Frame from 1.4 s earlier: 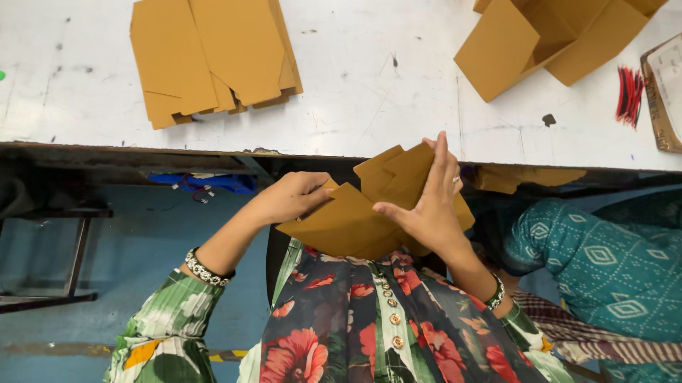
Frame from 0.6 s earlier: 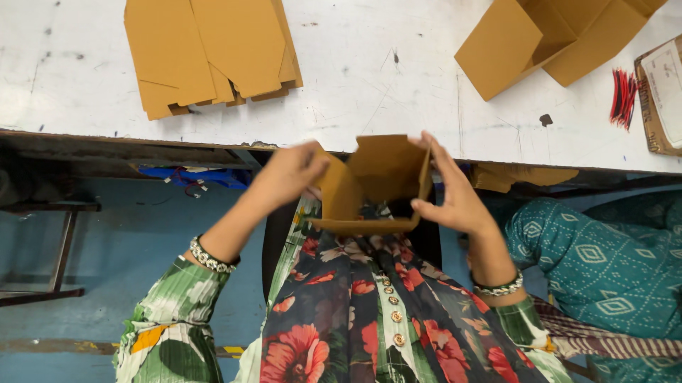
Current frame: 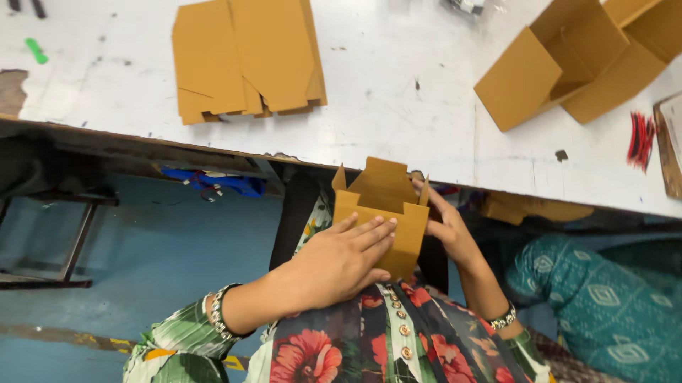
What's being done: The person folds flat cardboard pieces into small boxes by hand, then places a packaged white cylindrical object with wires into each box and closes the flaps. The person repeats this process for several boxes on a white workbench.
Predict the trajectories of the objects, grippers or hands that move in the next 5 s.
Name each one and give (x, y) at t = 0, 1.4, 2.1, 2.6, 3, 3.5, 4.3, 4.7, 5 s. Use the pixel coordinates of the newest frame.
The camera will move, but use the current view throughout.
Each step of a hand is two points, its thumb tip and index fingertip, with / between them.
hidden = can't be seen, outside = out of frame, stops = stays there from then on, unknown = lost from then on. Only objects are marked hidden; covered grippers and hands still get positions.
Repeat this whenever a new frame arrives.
brown cardboard box: (380, 218) (379, 235) (376, 237) (371, 232) (374, 240) (373, 242) (363, 250) (492, 155) (532, 114)
left hand: (389, 277)/(394, 231) (356, 226)/(359, 203) (356, 196)/(352, 196) (355, 182)/(351, 193) (367, 233)/(366, 222) (366, 241)/(365, 207) (328, 224)/(334, 218) (351, 219)/(354, 212) (366, 221)/(371, 207)
right hand: (426, 224)/(415, 181) (424, 218)/(406, 202) (432, 230)/(399, 205) (385, 229)/(382, 193) (398, 252)/(384, 204) (378, 246)/(385, 209) (403, 243)/(398, 214) (498, 213)/(521, 181) (501, 148)/(571, 124)

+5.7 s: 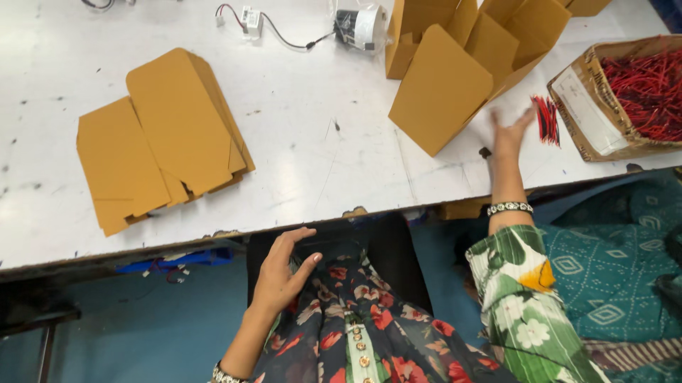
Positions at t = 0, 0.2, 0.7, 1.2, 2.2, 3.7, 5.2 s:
brown cardboard box: hidden hidden hidden hidden (162, 138) (324, 285) (339, 289)
brown cardboard box: (524, 34) (524, 34) outside outside outside hidden hidden
left hand: (317, 256)/(309, 233) (316, 213)/(311, 198) (331, 214)/(324, 198) (330, 209)/(325, 194) (202, 148)/(199, 151) (284, 239)/(282, 229) (295, 295)/(307, 269)
right hand: (494, 107)/(540, 102) (543, 94)/(551, 96) (541, 10)/(520, 6) (544, 74)/(510, 71) (405, 244)/(399, 236) (367, 288)/(342, 235) (386, 277)/(366, 236)

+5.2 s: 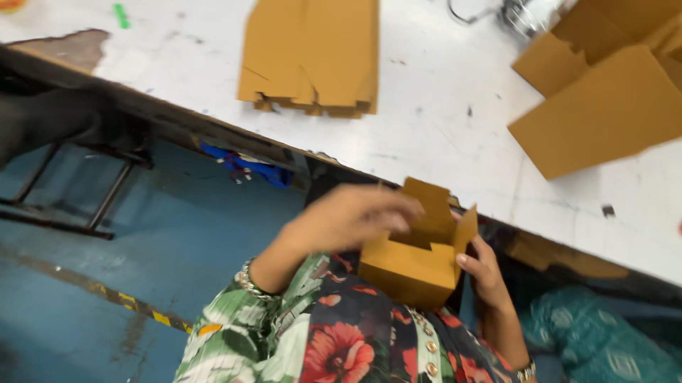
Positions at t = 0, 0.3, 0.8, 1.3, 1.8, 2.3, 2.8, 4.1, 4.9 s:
brown cardboard box: (416, 247) (422, 243) (419, 243) (418, 243) (419, 241) (427, 248) (422, 251) (394, 253) (511, 116)
left hand: (389, 227)/(402, 213) (366, 200)/(380, 195) (383, 246)/(385, 221) (390, 205)/(384, 210) (397, 207)/(400, 210) (394, 268)/(406, 231) (395, 262)/(403, 225) (349, 247)/(356, 220) (323, 171)/(324, 165)
right hand: (461, 258)/(449, 216) (453, 263)/(444, 218) (446, 275)/(438, 225) (466, 250)/(431, 237) (419, 256)/(423, 226) (424, 290)/(418, 229) (415, 266)/(424, 229) (435, 262)/(430, 241) (494, 167)/(473, 160)

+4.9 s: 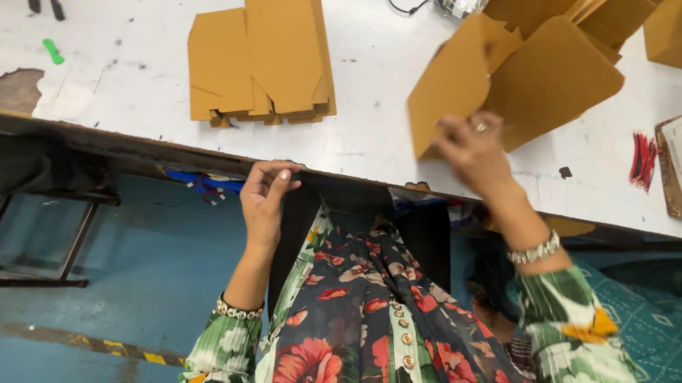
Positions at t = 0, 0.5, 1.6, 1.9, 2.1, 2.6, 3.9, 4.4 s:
brown cardboard box: (458, 90) (472, 73) stops
brown cardboard box: (259, 59) (255, 51) (421, 221) (399, 217) (412, 217) (410, 208) (373, 230) (391, 242)
left hand: (287, 170)/(288, 164) (290, 113)/(286, 93) (380, 179)/(385, 177) (377, 165)/(382, 163) (377, 144)/(377, 134) (426, 258)/(426, 174) (325, 180)/(345, 170) (376, 233)/(374, 205)
right hand: (459, 142)/(437, 138) (429, 160)/(436, 130) (392, 205)/(467, 145) (427, 214)/(462, 149) (460, 210)/(437, 164) (455, 191)/(432, 169) (435, 230)/(414, 210) (444, 233)/(409, 201)

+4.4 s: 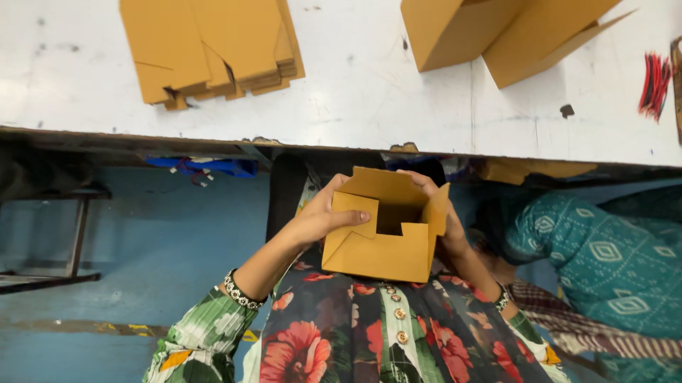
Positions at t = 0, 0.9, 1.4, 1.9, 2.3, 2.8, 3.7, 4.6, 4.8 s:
brown cardboard box: (384, 226) (366, 224) (372, 227) (380, 236) (375, 236) (376, 236) (383, 244) (367, 232) (371, 224)
left hand: (369, 214)/(366, 184) (356, 162)/(370, 178) (356, 172)/(377, 182) (374, 245)/(377, 197) (373, 239)/(374, 193) (375, 211)/(375, 194) (376, 207)/(379, 203) (322, 202)/(332, 196) (315, 191)/(328, 188)
right hand: (442, 210)/(404, 177) (416, 232)/(398, 186) (392, 222)/(396, 175) (393, 235)/(395, 198) (386, 231)/(393, 194) (386, 220)/(392, 195) (403, 246)/(394, 207) (428, 214)/(416, 210) (423, 221)/(402, 212)

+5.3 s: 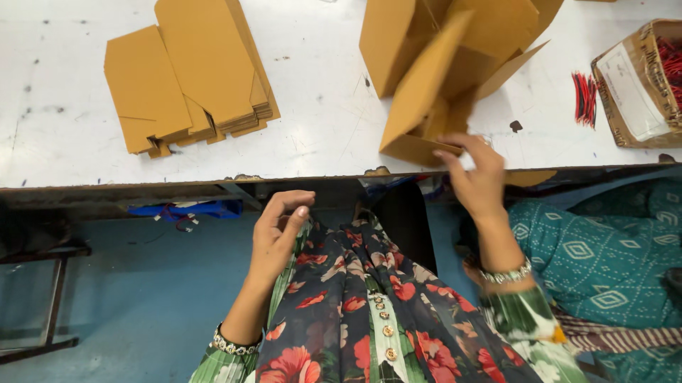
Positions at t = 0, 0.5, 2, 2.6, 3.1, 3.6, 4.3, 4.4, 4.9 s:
brown cardboard box: (186, 74) (186, 74) (257, 113) (283, 244) (332, 231) (336, 226) (339, 231) (337, 227) (333, 229)
left hand: (304, 208)/(311, 197) (226, 161)/(220, 150) (127, 164)/(131, 173) (228, 257)/(233, 252) (282, 183)/(274, 173) (357, 288)/(347, 224) (309, 256)/(300, 183) (306, 251)/(308, 199) (329, 266)/(332, 224)
right hand: (441, 152)/(458, 135) (422, 152)/(494, 123) (358, 211)/(405, 150) (286, 221)/(336, 134) (378, 239)/(379, 168) (381, 232)/(389, 167) (384, 240)/(386, 174) (383, 236)/(386, 173) (379, 230)/(376, 174)

